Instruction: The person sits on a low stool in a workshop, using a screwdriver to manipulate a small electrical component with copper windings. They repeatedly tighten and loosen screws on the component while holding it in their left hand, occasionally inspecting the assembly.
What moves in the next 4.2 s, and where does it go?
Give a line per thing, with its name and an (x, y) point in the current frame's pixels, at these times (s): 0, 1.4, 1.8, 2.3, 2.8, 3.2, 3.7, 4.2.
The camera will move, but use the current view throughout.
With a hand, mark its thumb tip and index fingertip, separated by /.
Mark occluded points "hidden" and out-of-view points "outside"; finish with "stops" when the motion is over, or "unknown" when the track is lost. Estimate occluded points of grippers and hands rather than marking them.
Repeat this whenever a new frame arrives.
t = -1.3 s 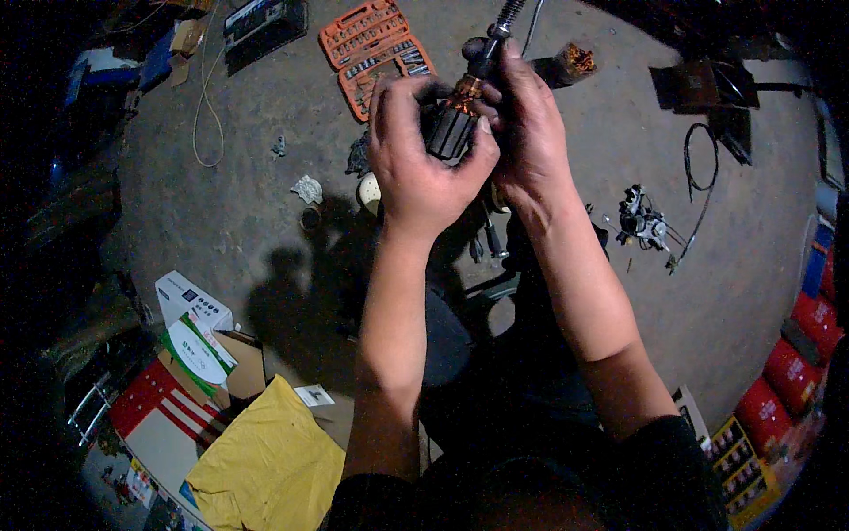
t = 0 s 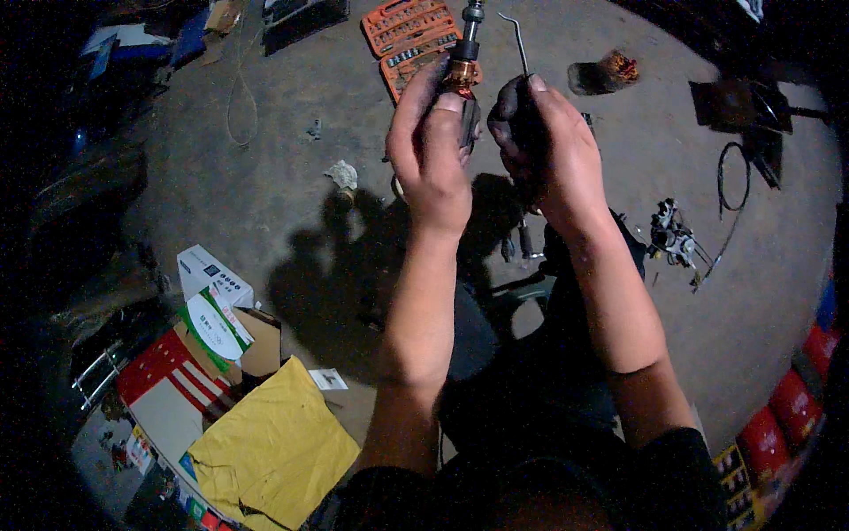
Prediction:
motor armature with copper windings: (460, 82) (428, 80) (415, 81) (401, 79) (406, 82) (411, 84) (426, 78) (430, 90)
screwdriver with bent hooked tip: (528, 77) (493, 97) (478, 111) (471, 118) stops
left hand: (439, 98)/(437, 65) (390, 95)/(425, 73) (383, 94)/(421, 80) (370, 87)/(420, 81) (375, 88)/(413, 81) (384, 88)/(416, 84) (390, 83)/(424, 88) (402, 99)/(434, 117)
right hand: (538, 80)/(513, 105) (507, 104)/(488, 114) (489, 116)/(469, 146) (486, 122)/(469, 155) (484, 123)/(467, 151) (478, 123)/(465, 155) (476, 122)/(466, 154) (469, 132)/(476, 147)

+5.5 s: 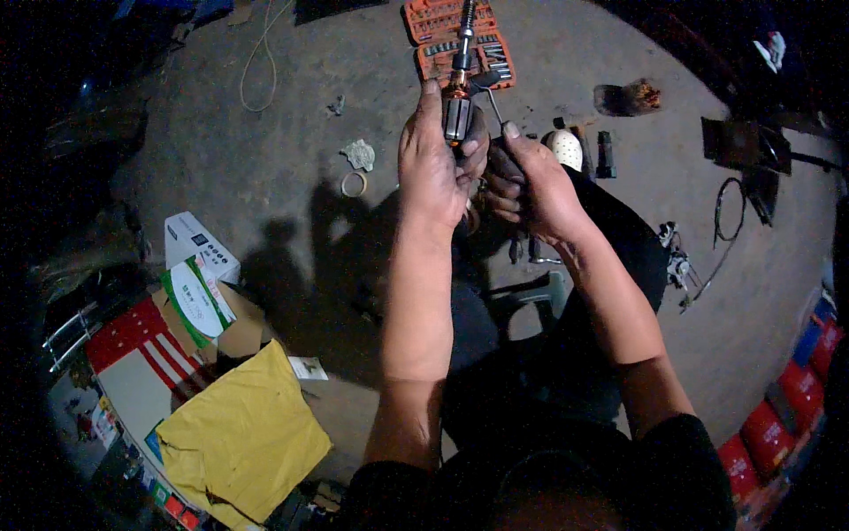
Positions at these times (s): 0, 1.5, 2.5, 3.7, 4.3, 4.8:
motor armature with copper windings: (459, 88) (499, 94) (493, 73) (505, 70) stops
screwdriver with bent hooked tip: (501, 122) (523, 128) (530, 112) (540, 109) (542, 101) (543, 102)
left hand: (429, 87)/(474, 103) (466, 87)/(498, 122) (482, 89)/(493, 70) (524, 102)/(491, 61) (518, 95)/(508, 66) (519, 95)/(514, 70)
right hand: (512, 124)/(511, 172) (525, 126)/(526, 176) (543, 110)/(509, 140) (549, 111)/(533, 151) (553, 108)/(526, 134) (553, 108)/(527, 135)

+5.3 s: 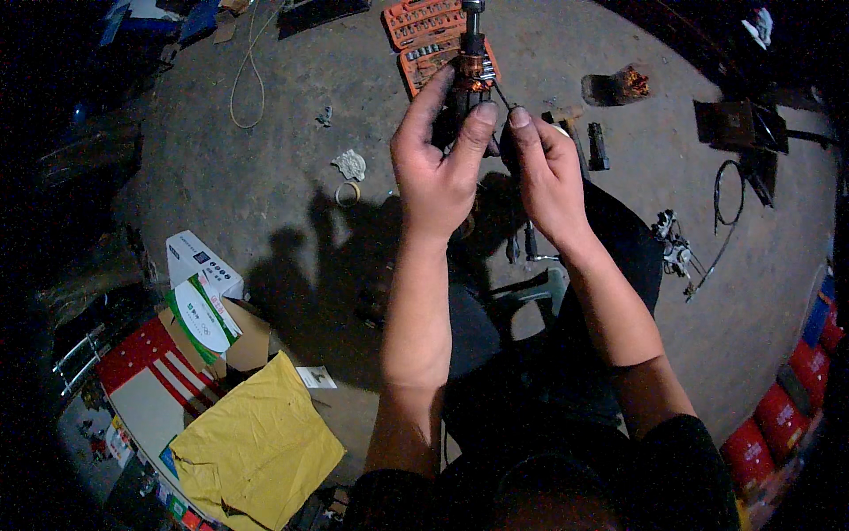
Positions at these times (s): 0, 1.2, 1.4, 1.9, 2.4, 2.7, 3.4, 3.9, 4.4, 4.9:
motor armature with copper windings: (474, 80) (544, 71) (551, 70) (531, 64) (517, 64) (525, 64) (540, 70) (542, 68) (415, 93) (412, 101)
screwdriver with bent hooked tip: (509, 109) (559, 101) (564, 101) (549, 97) (521, 104) (521, 103) (517, 106) (496, 123) (553, 86) (497, 183)
left hand: (488, 108)/(464, 75) (500, 110)/(470, 76) (501, 108)/(473, 75) (493, 100)/(473, 74) (491, 97)/(482, 82) (495, 103)/(477, 76) (499, 108)/(473, 71) (486, 106)/(468, 72) (380, 88)/(407, 89) (398, 75)/(406, 76)
right hand: (516, 113)/(510, 151) (525, 104)/(516, 98) (527, 106)/(518, 100) (558, 103)/(529, 126) (533, 108)/(522, 137) (529, 112)/(526, 127) (520, 119)/(528, 119) (502, 133)/(513, 128) (555, 93)/(538, 109) (490, 160)/(489, 168)

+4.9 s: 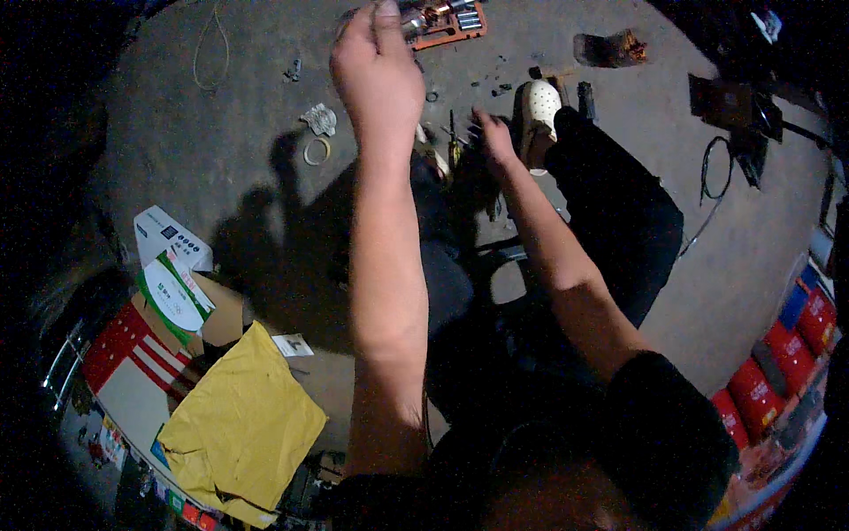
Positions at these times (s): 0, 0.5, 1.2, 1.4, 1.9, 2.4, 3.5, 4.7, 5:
motor armature with copper windings: (422, 17) (510, 60) (494, 84) (472, 95) stops
thin copper wire strand: hidden (460, 28) outside outside outside (596, 27) hidden (488, 3) hidden
left hand: (384, 9)/(393, 12) (436, 5)/(451, 9) outside outside outside (551, 42)/(573, 25) outside outside (567, 41)/(558, 36)
right hand: (474, 111)/(472, 119) (494, 42)/(474, 31) (495, 77)/(480, 81) (499, 81)/(484, 83) outside outside (680, 11)/outside (561, 60)/(535, 50) outside

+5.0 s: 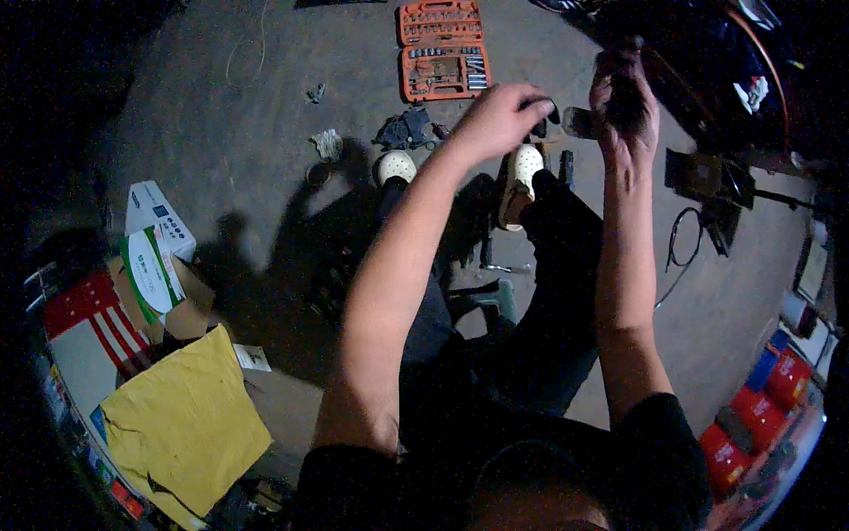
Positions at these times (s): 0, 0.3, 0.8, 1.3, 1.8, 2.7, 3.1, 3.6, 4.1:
thin copper wire strand: hidden hidden hidden (562, 40) (476, 87) (543, 59) (548, 63) (555, 66) hidden
left hand: (545, 105)/(540, 102) (539, 67)/(534, 64) (528, 102)/(524, 95) (496, 81)/(500, 85) (439, 52)/(445, 55) (512, 73)/(515, 76) (519, 99)/(519, 91) (523, 96)/(522, 90) (520, 105)/(507, 92)
right hand: (639, 68)/(632, 52) (569, 82)/(556, 62) (623, 59)/(611, 45) (611, 51)/(591, 55) (506, 102)/(495, 122) (567, 62)/(566, 55) (632, 40)/(606, 3) (567, 51)/(564, 37) (597, 45)/(599, 21)

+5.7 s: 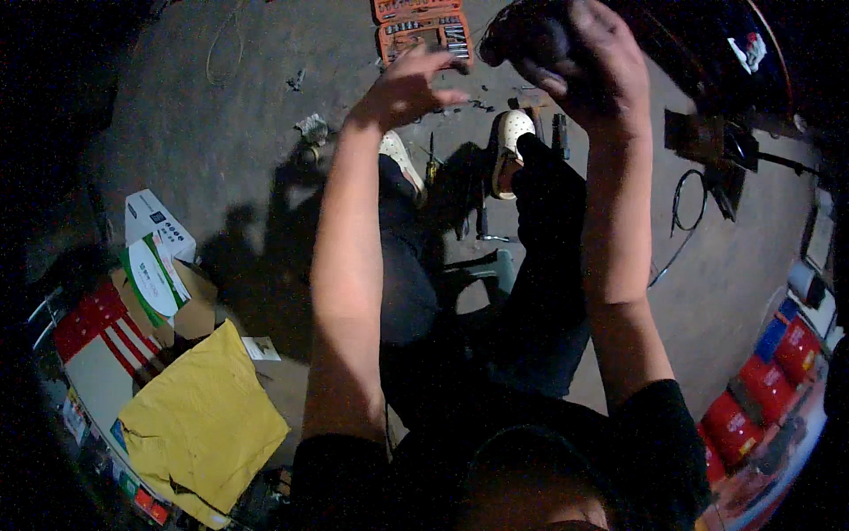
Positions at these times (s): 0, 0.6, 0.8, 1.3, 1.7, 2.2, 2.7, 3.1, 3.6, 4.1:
motor armature with copper windings: (454, 106) (445, 57) (442, 34) (297, 17) (425, 17) (437, 18) (409, 15) (401, 18) (401, 19) (422, 21)
thin copper wire strand: (494, 27) (754, 73) (700, 71) (551, 96) outside (496, 20) (448, 70) (441, 64) (444, 77) (447, 82)
left hand: (454, 99)/(455, 64) (464, 83)/(439, 19) (451, 73)/(441, 26) (333, 23)/(315, 7) (415, 42)/(426, 8) (401, 38)/(440, 9) (378, 33)/(413, 17) (372, 38)/(401, 13) (385, 38)/(405, 12) (422, 53)/outside
right hand: (565, 11)/(520, 6) (770, 91)/(756, 62) (738, 58)/(733, 43) (579, 71)/(545, 81) (656, 9)/outside (497, 33)/(503, 23) (461, 88)/(473, 80) (455, 88)/(472, 83) (457, 91)/(470, 88) (460, 101)/(468, 100)

